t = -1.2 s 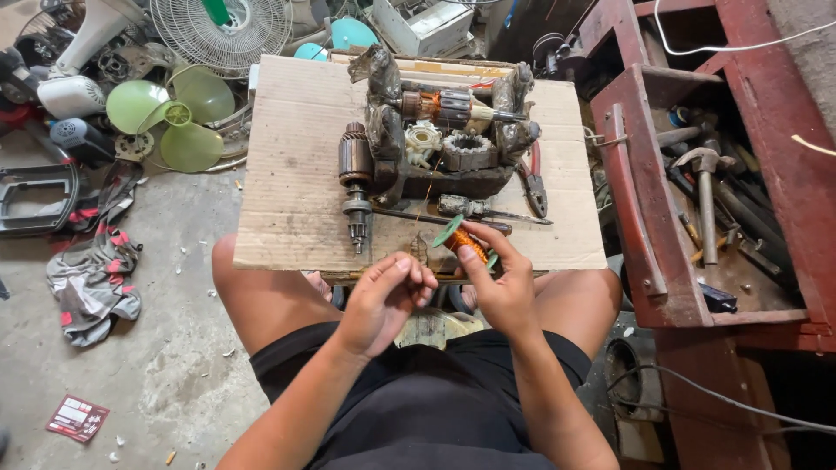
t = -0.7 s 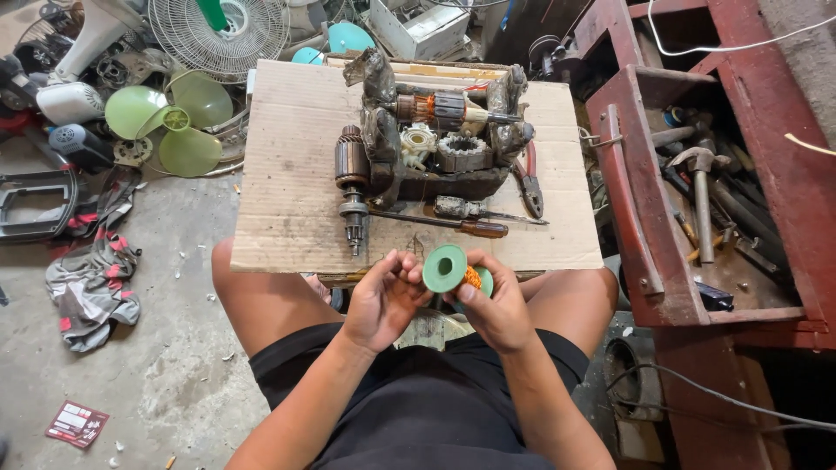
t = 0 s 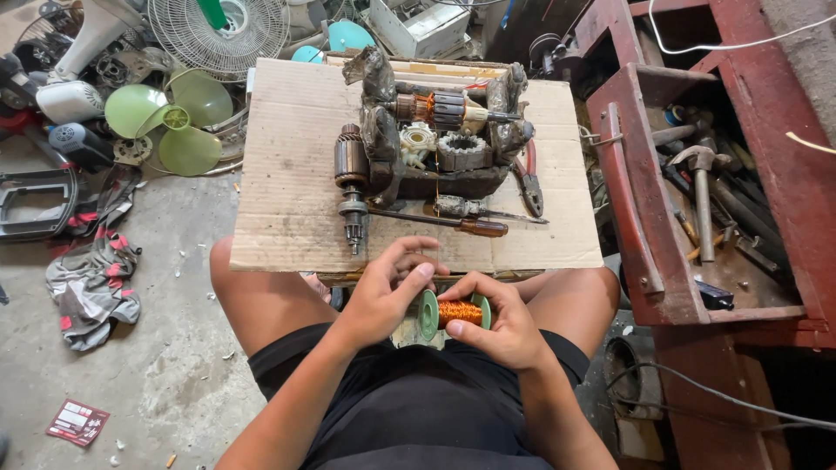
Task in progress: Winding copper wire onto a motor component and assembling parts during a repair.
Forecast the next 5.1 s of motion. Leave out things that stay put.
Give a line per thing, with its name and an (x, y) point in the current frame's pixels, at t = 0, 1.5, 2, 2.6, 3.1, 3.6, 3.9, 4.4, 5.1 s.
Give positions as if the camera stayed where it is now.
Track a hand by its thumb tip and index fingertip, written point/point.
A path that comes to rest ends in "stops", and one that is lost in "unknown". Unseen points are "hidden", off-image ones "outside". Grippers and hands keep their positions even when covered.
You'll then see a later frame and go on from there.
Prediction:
green spool of copper wire: (456, 313) (445, 312) (480, 276) (488, 283) (497, 241) (546, 270) (463, 306) (526, 186) (480, 289)
left hand: (428, 268)/(438, 243) (415, 270)/(439, 254) (436, 219)/(424, 215) (451, 223)/(430, 239) (472, 283)/(473, 293) (446, 252)/(442, 252) (457, 176)/(452, 179) (468, 217)/(450, 229) (446, 262)/(406, 274)
right hand: (444, 325)/(444, 296) (450, 328)/(454, 294) (491, 288)/(488, 264) (499, 294)/(493, 267) (492, 258)/(516, 238) (572, 286)/(550, 244) (469, 311)/(467, 284) (534, 198)/(543, 185) (491, 292)/(484, 266)

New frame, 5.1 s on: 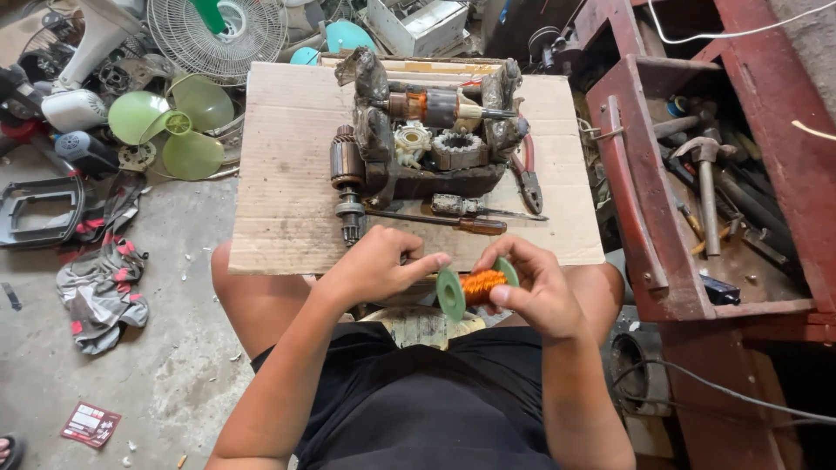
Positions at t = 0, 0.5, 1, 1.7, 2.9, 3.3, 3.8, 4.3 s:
green spool of copper wire: (477, 287) (442, 314) (516, 203) (485, 207) (511, 226) (433, 298) (477, 274) (477, 230)
left hand: (442, 261)/(402, 273) (412, 264)/(374, 277) (461, 293)/(453, 299) (442, 237)/(427, 262) (462, 274)/(453, 301) (429, 241)/(407, 278) (425, 283)/(426, 298) (476, 324)/(442, 317)
right hand: (488, 291)/(481, 264) (453, 318)/(451, 293) (520, 219)/(538, 203) (483, 224)/(502, 204) (528, 236)/(527, 217) (439, 310)/(444, 281) (489, 283)/(500, 251) (479, 244)/(494, 223)

